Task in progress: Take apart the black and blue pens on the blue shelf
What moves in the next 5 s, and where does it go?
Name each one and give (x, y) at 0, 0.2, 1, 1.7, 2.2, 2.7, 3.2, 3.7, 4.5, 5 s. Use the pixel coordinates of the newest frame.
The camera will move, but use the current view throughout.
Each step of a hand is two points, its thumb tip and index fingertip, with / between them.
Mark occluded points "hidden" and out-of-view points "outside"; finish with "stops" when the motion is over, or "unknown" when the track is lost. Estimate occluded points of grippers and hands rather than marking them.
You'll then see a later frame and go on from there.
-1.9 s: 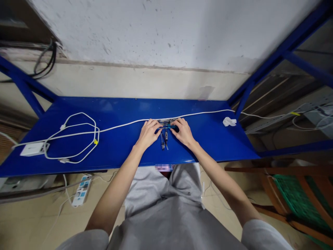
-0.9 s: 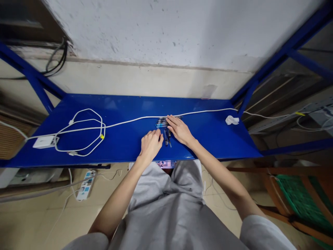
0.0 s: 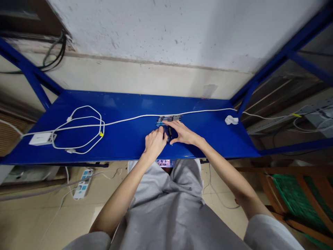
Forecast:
black pen: (166, 133) (166, 132) (166, 131) (166, 132) (166, 132) (173, 107) (177, 114) (175, 114) (173, 115) (172, 114)
thin pen refill: hidden hidden hidden hidden (170, 135) (180, 112) (182, 112) (181, 110) (175, 114) hidden
left hand: (165, 133)/(163, 131) (164, 133)/(162, 131) (164, 132)/(161, 129) (165, 134)/(161, 130) (163, 133)/(161, 130) (172, 109)/(175, 101) (179, 118)/(179, 118) (176, 116)/(177, 116) (174, 115)/(174, 116) (173, 111)/(173, 114)
right hand: (168, 145)/(162, 122) (168, 147)/(162, 123) (170, 146)/(162, 123) (170, 146)/(162, 125) (169, 131)/(168, 117) (183, 105)/(185, 97) (184, 107)/(188, 102) (185, 106)/(190, 102) (177, 111)/(178, 113) (183, 115)/(182, 117)

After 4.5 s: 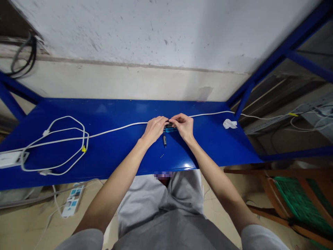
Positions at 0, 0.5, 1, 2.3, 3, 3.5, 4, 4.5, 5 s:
black pen grip section: (164, 140) (164, 140) (164, 140) (164, 140) (169, 131) (170, 120) (170, 120) (173, 119) (176, 117)
small pen spring: (162, 155) (162, 155) hidden (175, 125) hidden hidden hidden hidden hidden
left hand: (168, 122)/(169, 123) (167, 119)/(167, 121) (162, 117)/(164, 120) (171, 125)/(172, 124) (163, 120)/(164, 123) (162, 119)/(163, 123) (165, 121)/(166, 123) (170, 129)/(180, 115) (167, 121)/(169, 117)
right hand: (170, 118)/(173, 120) (177, 123)/(176, 125) (162, 144)/(161, 148) (177, 123)/(174, 131) (168, 131)/(169, 131) (169, 119)/(168, 120) (170, 119)/(168, 120) (168, 122)/(165, 122) (171, 118)/(171, 118)

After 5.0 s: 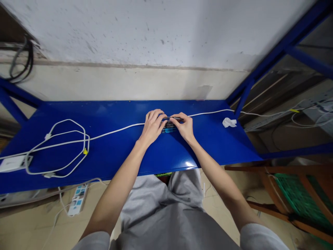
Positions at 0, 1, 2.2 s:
black pen: (168, 118) (168, 121) (165, 136)
black pen grip section: (174, 118) (174, 120) (172, 136)
left hand: (166, 122)/(168, 117) (165, 121)/(165, 122) (161, 139)/(161, 137)
right hand: (169, 118)/(170, 118) (167, 121)/(170, 123) (168, 138)/(169, 136)

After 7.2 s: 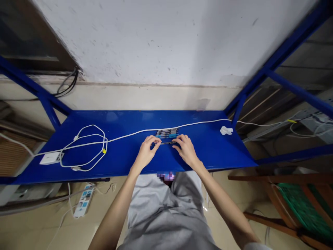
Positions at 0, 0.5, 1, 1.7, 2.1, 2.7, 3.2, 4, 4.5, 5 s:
black pen: (166, 143) (168, 138) (167, 127) (166, 130) (167, 130) (167, 132) (168, 132) (166, 131) (169, 130) (169, 129)
left hand: (160, 143)/(162, 145) (165, 141)/(168, 138) (162, 127)/(163, 130) (159, 130)/(162, 133) (162, 129)/(163, 133) (166, 130)/(165, 130) (163, 130)/(168, 128) (164, 130)/(165, 130) (162, 129)/(163, 129) (162, 128)/(163, 129)
right hand: (174, 145)/(172, 142) (174, 138)/(171, 138) (172, 127)/(170, 128) (169, 130)/(168, 129) (170, 130)/(168, 130) (171, 129)/(167, 128) (171, 130)/(167, 128) (171, 129)/(168, 131) (177, 126)/(175, 128) (178, 125)/(176, 128)

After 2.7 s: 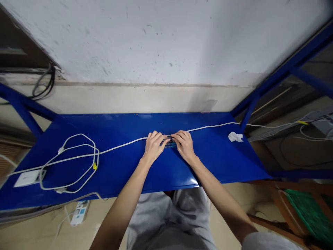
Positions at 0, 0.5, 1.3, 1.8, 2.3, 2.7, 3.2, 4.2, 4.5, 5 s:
black pen: (169, 137) (170, 137) (168, 136) (171, 136) (172, 136) (174, 141) (167, 158) (170, 161) stops
left hand: (170, 140)/(168, 138) (165, 140)/(172, 136) (167, 140)/(167, 139) (164, 138)/(166, 138) (165, 138)/(166, 138) (174, 148)/(176, 145) (168, 153)/(167, 154) stops
right hand: (174, 139)/(171, 136) (175, 139)/(170, 137) (174, 139)/(171, 140) (182, 135)/(179, 137) (184, 135)/(181, 138) (181, 144)/(177, 145) (175, 161)/(175, 163) (175, 161)/(172, 161) (175, 160)/(172, 161) (174, 159)/(174, 157)

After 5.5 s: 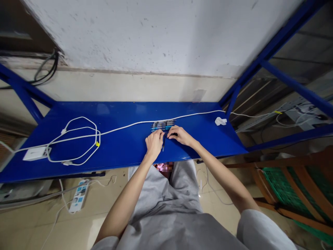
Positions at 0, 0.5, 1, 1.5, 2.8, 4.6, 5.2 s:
left hand: (163, 133)/(163, 135) (163, 133)/(163, 135) (164, 133)/(163, 135) (161, 138)/(162, 137) (162, 141)/(164, 137) stops
right hand: (168, 137)/(167, 139) (169, 135)/(167, 140) (178, 132)/(173, 132) (175, 137)/(171, 137) (168, 138)/(168, 137) (165, 132)/(165, 134) (170, 128)/(170, 131)

